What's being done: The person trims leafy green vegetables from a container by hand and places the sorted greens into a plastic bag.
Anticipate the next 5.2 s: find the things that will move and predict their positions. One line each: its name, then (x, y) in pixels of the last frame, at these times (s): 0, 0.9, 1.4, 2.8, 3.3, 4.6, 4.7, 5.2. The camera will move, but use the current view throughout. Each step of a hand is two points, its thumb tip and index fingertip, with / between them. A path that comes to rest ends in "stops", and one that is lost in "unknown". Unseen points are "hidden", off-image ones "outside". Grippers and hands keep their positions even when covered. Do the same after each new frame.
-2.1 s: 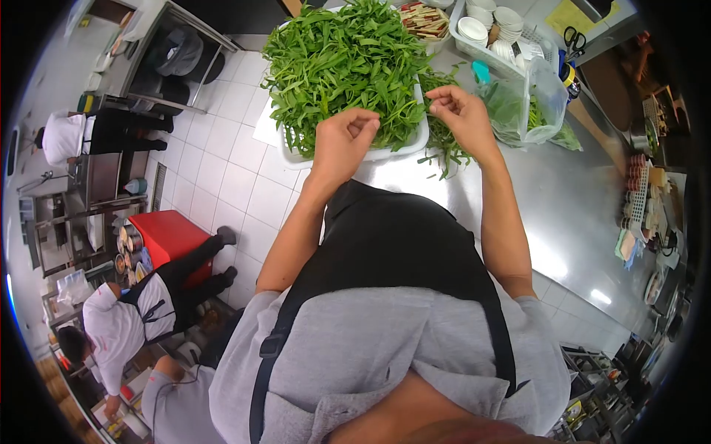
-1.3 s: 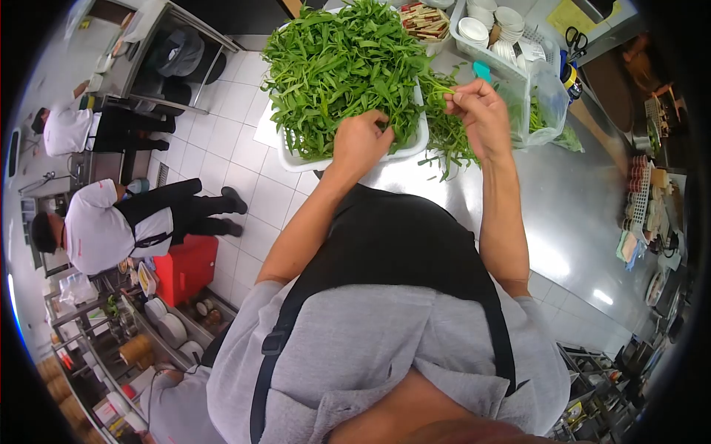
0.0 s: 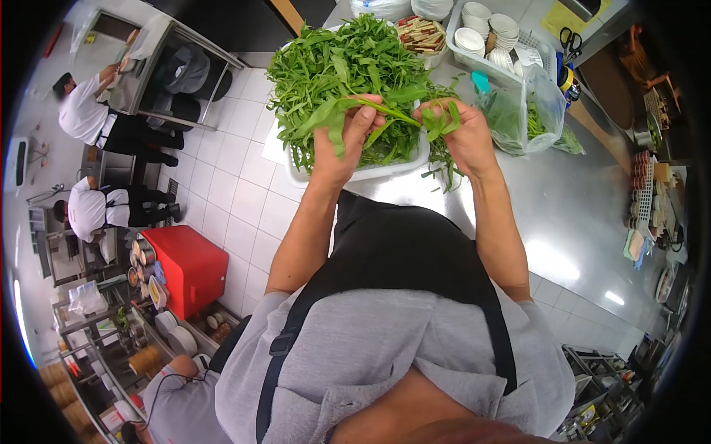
clear plastic bag of greens: (526, 114) (523, 121) (532, 129) (526, 116) stops
small bunch of leafy greens: (383, 111) (533, 94) (522, 107) hidden hidden hidden hidden hidden
bunch of leafy green stems: hidden hidden hidden hidden (386, 118) (337, 121) (337, 120) (334, 127)
left hand: (369, 107)/(376, 98) (519, 84)/(510, 69) (532, 86)/(526, 79) (341, 153)/(341, 152) (387, 145)/(381, 148) (343, 139)/(350, 129) (345, 139)/(352, 130) (348, 138)/(355, 134)
right hand: (433, 111)/(423, 106) (538, 117)/(540, 104) (529, 109)/(529, 106) (407, 136)/(409, 122) (393, 100)/(395, 90) (395, 127)/(402, 125) (399, 122)/(405, 121) (420, 113)/(418, 109)

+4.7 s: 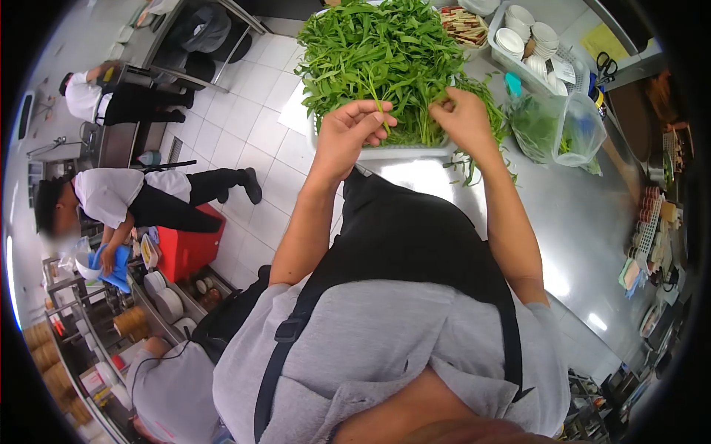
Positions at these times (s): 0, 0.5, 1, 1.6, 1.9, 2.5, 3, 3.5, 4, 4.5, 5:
bunch of leafy green stems: (374, 93) (371, 100) (425, 105) (401, 102) (445, 100) (427, 98) (438, 115) (388, 96) (391, 109) (405, 108) (429, 88)
left hand: (381, 115)/(388, 106) (384, 114)/(391, 111) (442, 114)/(434, 118) (422, 108)/(427, 107) (466, 117)/(465, 113) (449, 109)/(454, 106) (449, 125)/(454, 113) (413, 99)/(416, 99) (396, 110)/(407, 117) (404, 113)/(410, 115) (449, 98)/(449, 93)
right hand: (435, 108)/(441, 107) (460, 102)/(458, 98) (472, 106)/(480, 95) (494, 116)/(490, 120) (483, 118)/(481, 118) (497, 129)/(497, 120) (464, 124)/(464, 121) (466, 123)/(465, 118) (450, 141)/(454, 140) (485, 105)/(482, 103) (468, 120)/(470, 112)

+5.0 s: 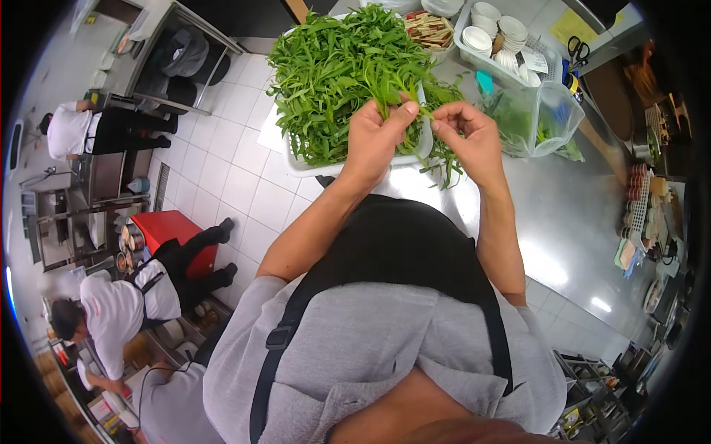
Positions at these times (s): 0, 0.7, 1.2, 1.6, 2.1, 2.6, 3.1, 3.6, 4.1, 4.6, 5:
bunch of leafy green stems: (391, 98) (383, 95) (383, 97) (377, 95) (393, 110) (331, 92) (354, 108) (375, 112) (373, 108) (368, 108) (378, 104)
left hand: (410, 106)/(411, 101) (399, 90)/(398, 97) (410, 96)/(406, 98) (399, 102)/(405, 98) (412, 123)/(416, 117) (351, 101)/(354, 97) (373, 122)/(377, 121) (412, 121)/(411, 121) (405, 110)/(398, 114) (393, 108)/(395, 108) (409, 116)/(407, 105)
right hand: (433, 124)/(435, 117) (459, 111)/(462, 106) (431, 116)/(434, 111) (460, 117)/(461, 110) (427, 122)/(426, 115) (459, 125)/(460, 117) (418, 140)/(423, 139) (433, 127)/(433, 128) (436, 128)/(431, 122) (449, 115)/(445, 113) (428, 119)/(426, 115)

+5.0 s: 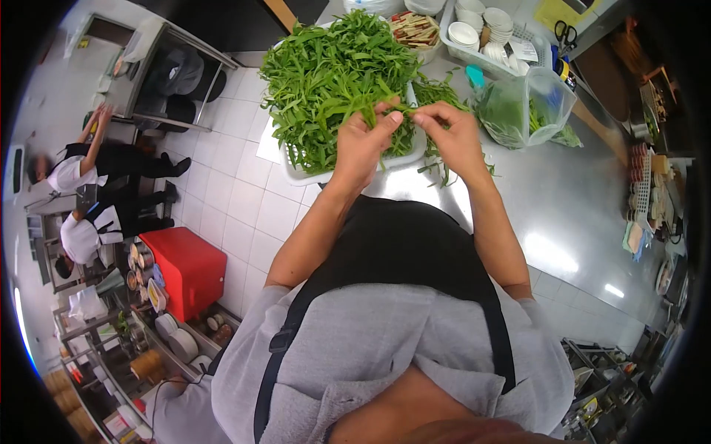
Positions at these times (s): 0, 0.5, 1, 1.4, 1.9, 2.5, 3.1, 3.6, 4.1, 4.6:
bunch of leafy green stems: (367, 108) (394, 112) (387, 111) (415, 112) (592, 108) (525, 97) hidden hidden hidden hidden
left hand: (397, 116)/(396, 106) (391, 118)/(408, 105) (401, 124)/(414, 117) (418, 134)/(429, 137) (516, 92)/(506, 85) (522, 90)/(521, 78) (458, 245)/(488, 233) (480, 333)/(475, 315) (362, 159)/(367, 158) (394, 139)/(394, 133)
right hand: (417, 118)/(415, 114) (406, 127)/(405, 121) (413, 119)/(410, 115) (420, 127)/(418, 124) (577, 108)/(572, 101) (533, 113)/(534, 106) (462, 151)/(472, 130) (412, 137)/(415, 136) (410, 131)/(420, 133) (423, 125)/(420, 124)

